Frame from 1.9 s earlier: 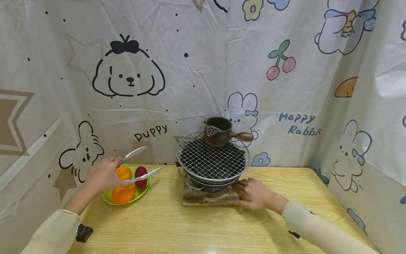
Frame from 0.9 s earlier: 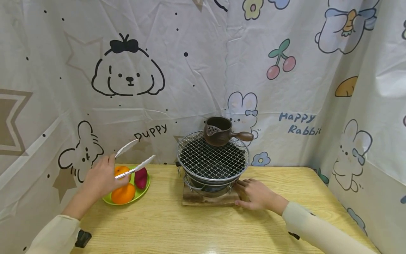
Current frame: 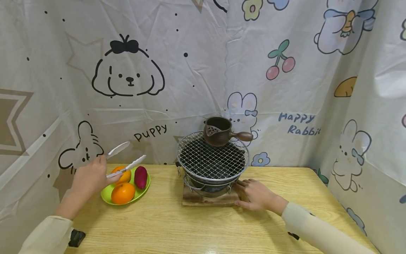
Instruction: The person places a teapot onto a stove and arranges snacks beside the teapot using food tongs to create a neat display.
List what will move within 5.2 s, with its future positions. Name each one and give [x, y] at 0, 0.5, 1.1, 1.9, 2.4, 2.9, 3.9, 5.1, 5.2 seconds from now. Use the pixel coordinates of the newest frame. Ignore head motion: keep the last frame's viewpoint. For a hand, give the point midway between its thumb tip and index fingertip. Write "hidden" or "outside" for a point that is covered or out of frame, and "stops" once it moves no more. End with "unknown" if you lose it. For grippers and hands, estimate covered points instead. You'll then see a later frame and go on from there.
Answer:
white-tipped metal food tongs: [110, 167] [102, 167] [95, 167] [97, 167] [97, 170] [98, 171] stops
left hand: [115, 167] [105, 169] [101, 169] [104, 166] [103, 169] [103, 171] stops

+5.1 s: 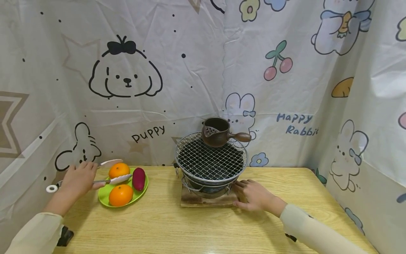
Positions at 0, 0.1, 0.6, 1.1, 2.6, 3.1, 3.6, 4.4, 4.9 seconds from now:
white-tipped metal food tongs: [97, 175] [97, 174] [98, 171] [106, 165] [136, 154] [137, 149] [141, 144] [154, 141] [158, 141]
orange: [119, 172] [119, 171] [122, 164] [131, 157] [165, 145] [167, 140] [171, 138] [183, 137] [185, 139]
left hand: [103, 174] [103, 174] [104, 169] [111, 163] [140, 152] [141, 148] [146, 144] [158, 141] [161, 142]

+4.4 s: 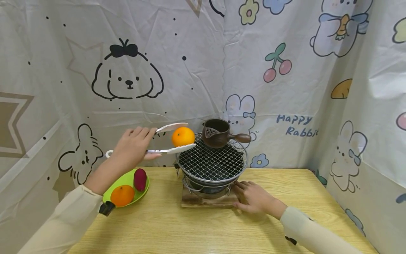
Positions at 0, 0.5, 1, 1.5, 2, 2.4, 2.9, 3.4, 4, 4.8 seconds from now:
white-tipped metal food tongs: [155, 142] [159, 142] [160, 142] [162, 142] [163, 143] [163, 142] [164, 142] stops
left hand: [159, 142] [162, 142] [164, 143] [166, 142] [166, 143] [166, 143] [167, 143] stops

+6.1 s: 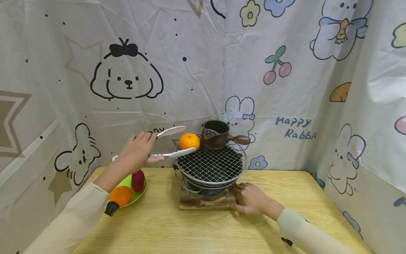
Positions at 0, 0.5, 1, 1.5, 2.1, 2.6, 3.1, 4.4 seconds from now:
white-tipped metal food tongs: [157, 146] [142, 149] [130, 154] [120, 159] [106, 166] [101, 175] [98, 181] [94, 183]
orange: [121, 196] [121, 196] [121, 196] [121, 196] [121, 196] [121, 196] [121, 196] [118, 185]
left hand: [161, 145] [147, 148] [135, 153] [127, 158] [115, 165] [110, 174] [105, 181] [101, 180]

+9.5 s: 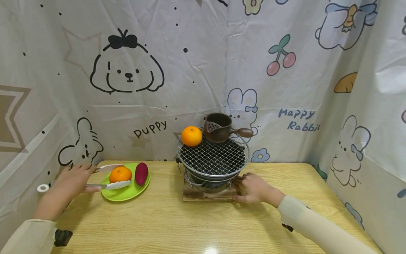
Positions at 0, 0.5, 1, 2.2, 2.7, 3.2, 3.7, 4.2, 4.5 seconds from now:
white-tipped metal food tongs: [92, 179] [94, 171] [100, 163] [120, 144] [137, 137] [156, 134] [173, 134] [188, 137] [193, 138]
orange: [121, 176] [124, 166] [130, 156] [152, 135] [169, 129] [188, 130] [204, 132] [219, 137] [222, 139]
left hand: [100, 176] [102, 168] [107, 161] [127, 142] [143, 136] [161, 134] [176, 135] [191, 138] [196, 139]

